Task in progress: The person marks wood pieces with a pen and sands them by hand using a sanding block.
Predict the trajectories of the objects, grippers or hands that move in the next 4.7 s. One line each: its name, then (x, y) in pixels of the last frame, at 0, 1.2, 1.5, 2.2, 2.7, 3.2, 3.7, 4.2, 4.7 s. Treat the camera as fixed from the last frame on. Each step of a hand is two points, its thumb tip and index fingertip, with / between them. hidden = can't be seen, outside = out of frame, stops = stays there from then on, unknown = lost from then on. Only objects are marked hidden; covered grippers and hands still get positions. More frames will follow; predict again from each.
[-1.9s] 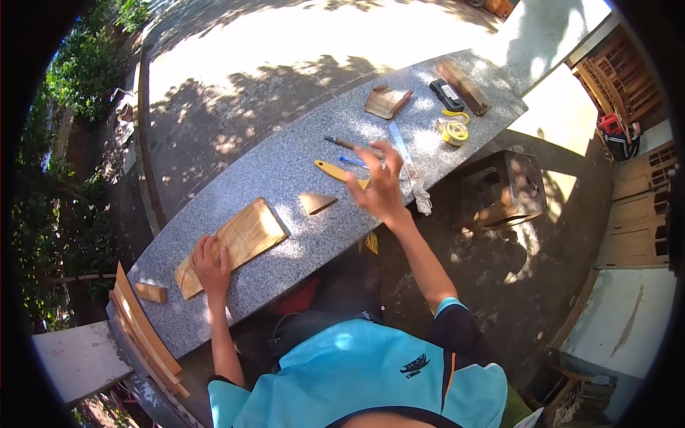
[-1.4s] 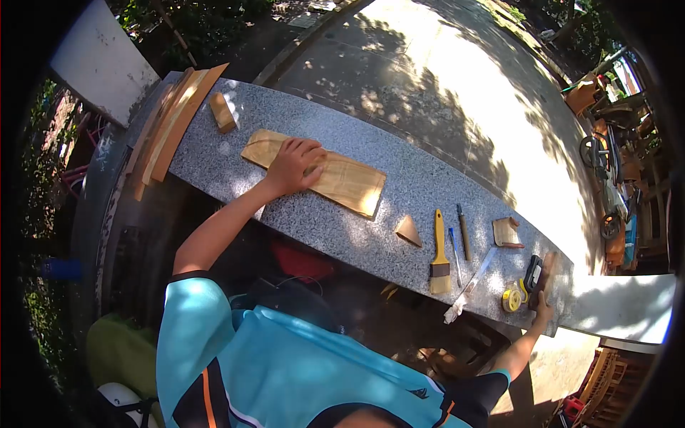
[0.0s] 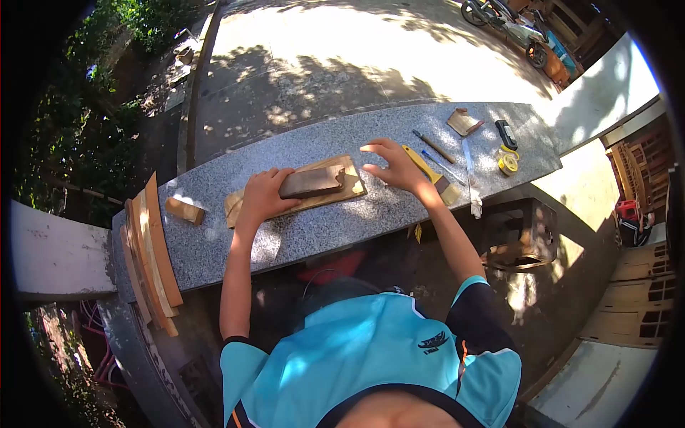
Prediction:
long dark brown wood block: (308, 182) (280, 185) (280, 185) (285, 159) (283, 160) (289, 158) (300, 161) (293, 182) (280, 184)
folded brown sandpaper: (464, 122) (484, 126) (478, 115) (316, 163) (314, 165) (310, 169) (312, 161) (311, 185) (301, 191)
left hand: (297, 204)/(292, 172) (345, 205)/(361, 184) (318, 204)/(338, 188) (292, 151)/(272, 137) (272, 124)/(272, 132) (271, 123)/(275, 146) (293, 126)/(283, 148) (292, 146)/(280, 166) (276, 151)/(262, 170)
right hand: (367, 168)/(365, 149) (488, 120)/(481, 118) (477, 114)/(465, 112) (297, 149)/(302, 144) (299, 147)/(295, 145) (300, 145)/(296, 132) (304, 141)/(289, 132) (309, 160)/(291, 144) (295, 167)/(285, 148)

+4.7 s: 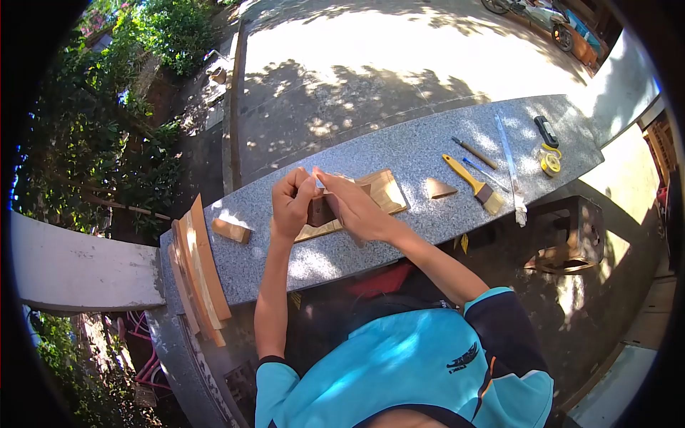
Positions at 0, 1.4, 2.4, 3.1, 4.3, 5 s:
long dark brown wood block: (319, 209) (304, 192) (317, 212) (334, 208) (343, 203) (365, 181)
folded brown sandpaper: (340, 214) (327, 195) (364, 185) (378, 179) (373, 179) (378, 173)
left hand: (312, 178)/(300, 197) (282, 156)/(291, 176) (285, 221)/(292, 212) (340, 222)/(332, 199) (335, 233)/(331, 202) (332, 228)/(325, 194)
right hand: (333, 191)/(322, 171) (324, 182)/(314, 160) (359, 165)/(342, 156) (345, 186)/(344, 163) (360, 176)/(360, 153) (328, 215)/(322, 192)

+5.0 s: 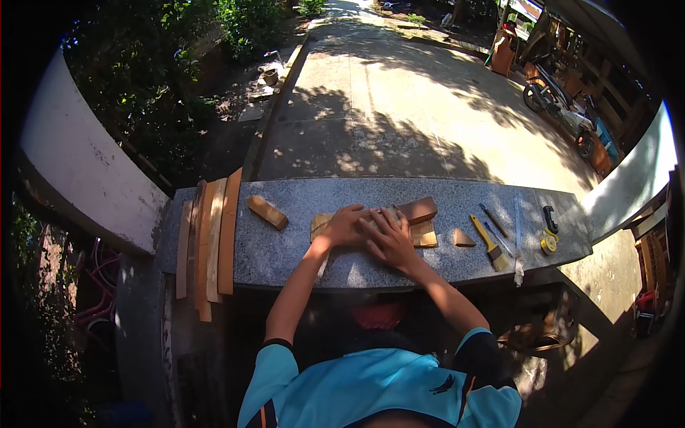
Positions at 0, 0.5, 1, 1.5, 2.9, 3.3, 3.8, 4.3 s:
long dark brown wood block: (412, 213) (392, 215) (410, 209) (391, 215) (385, 216) (409, 206) (378, 218) (382, 217)
folded brown sandpaper: (425, 210) (427, 207) (424, 207) (420, 206) (416, 199) (414, 200) (412, 202) (409, 204)
right hand: (377, 229)/(379, 208) (414, 203)/(419, 186) (365, 233)/(365, 212) (419, 202)/(419, 183) (396, 202)/(402, 182) (374, 228)/(371, 207) (378, 228)/(378, 207) (399, 205)/(405, 190)

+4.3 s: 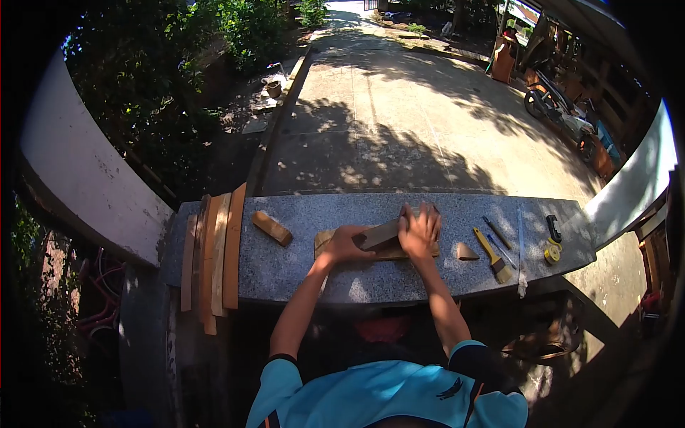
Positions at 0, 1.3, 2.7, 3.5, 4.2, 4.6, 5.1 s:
long dark brown wood block: (385, 233) (377, 237) (406, 225) (419, 207) (402, 209) stops
folded brown sandpaper: (412, 219) (403, 221) (381, 226) (424, 206) (409, 185) (416, 208) (412, 214)
left hand: (373, 256)/(373, 234) (369, 255)/(368, 230) (364, 252)/(365, 233) (414, 176)/(412, 184) (401, 190)/(398, 196) (401, 188)/(400, 193) (394, 183)/(396, 191)
right hand: (402, 221)/(408, 206) (390, 229)/(397, 210) (361, 250)/(355, 230) (431, 199)/(426, 183) (423, 192)/(404, 178) (424, 198)/(408, 184) (416, 202)/(407, 191)

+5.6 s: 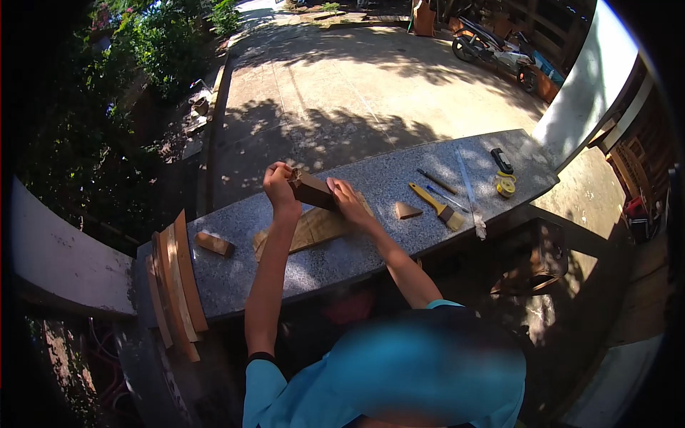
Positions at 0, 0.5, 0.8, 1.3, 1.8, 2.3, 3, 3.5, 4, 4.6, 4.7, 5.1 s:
long dark brown wood block: (312, 192) (331, 191) (326, 192) (320, 189) (326, 195) (319, 197) (336, 201) (320, 197) (325, 193) (325, 201) (326, 197) (308, 198)
folded brown sandpaper: (335, 197) (339, 199) (338, 198) (344, 209) (333, 189) (332, 193) (353, 210) (339, 201) (339, 195) (342, 212) (342, 205) (323, 209)
left hand: (284, 168)/(285, 162) (325, 158)/(323, 161) (319, 156)/(314, 158) (281, 146)/(292, 160) (310, 167)/(309, 171) (300, 172)/(298, 173) (320, 169)/(327, 173) (302, 175)/(308, 179) (311, 172)/(317, 175) (309, 180)/(316, 184) (309, 179)/(315, 183) (294, 183)/(300, 188)
right hand: (333, 188)/(331, 179) (343, 179)/(328, 183) (339, 179)/(324, 189) (345, 192)/(337, 196) (329, 167)/(313, 164) (321, 189)/(318, 172) (353, 189)/(336, 186) (331, 178)/(320, 176) (341, 183)/(324, 169) (341, 196)/(333, 188) (339, 193)/(330, 186) (324, 201)/(314, 177)

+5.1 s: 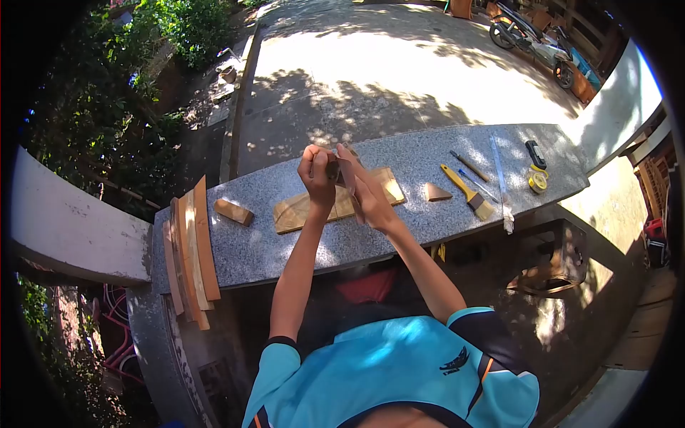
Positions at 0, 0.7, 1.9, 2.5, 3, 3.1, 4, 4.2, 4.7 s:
long dark brown wood block: (335, 171) (327, 177) (344, 171) (352, 170) (322, 166) (317, 171) (337, 180) (336, 177) (345, 178)
folded brown sandpaper: (350, 184) (355, 187) (365, 179) (367, 182) (355, 185) (356, 189) (366, 185) (348, 179) (366, 184)
left hand: (321, 154)/(327, 159) (306, 133)/(311, 143) (334, 133)/(336, 146) (341, 128)/(346, 146) (290, 138)/(293, 139) (277, 143)/(283, 143) (310, 160)/(313, 155) (311, 154)/(312, 149) (316, 156)/(316, 155)
right hand: (352, 175)/(343, 149) (355, 171)/(353, 163) (364, 152)/(354, 156) (361, 156)/(347, 154) (354, 167)/(354, 168) (357, 168)/(353, 170) (348, 153)/(345, 154) (333, 143)/(322, 131) (350, 155)/(343, 151)

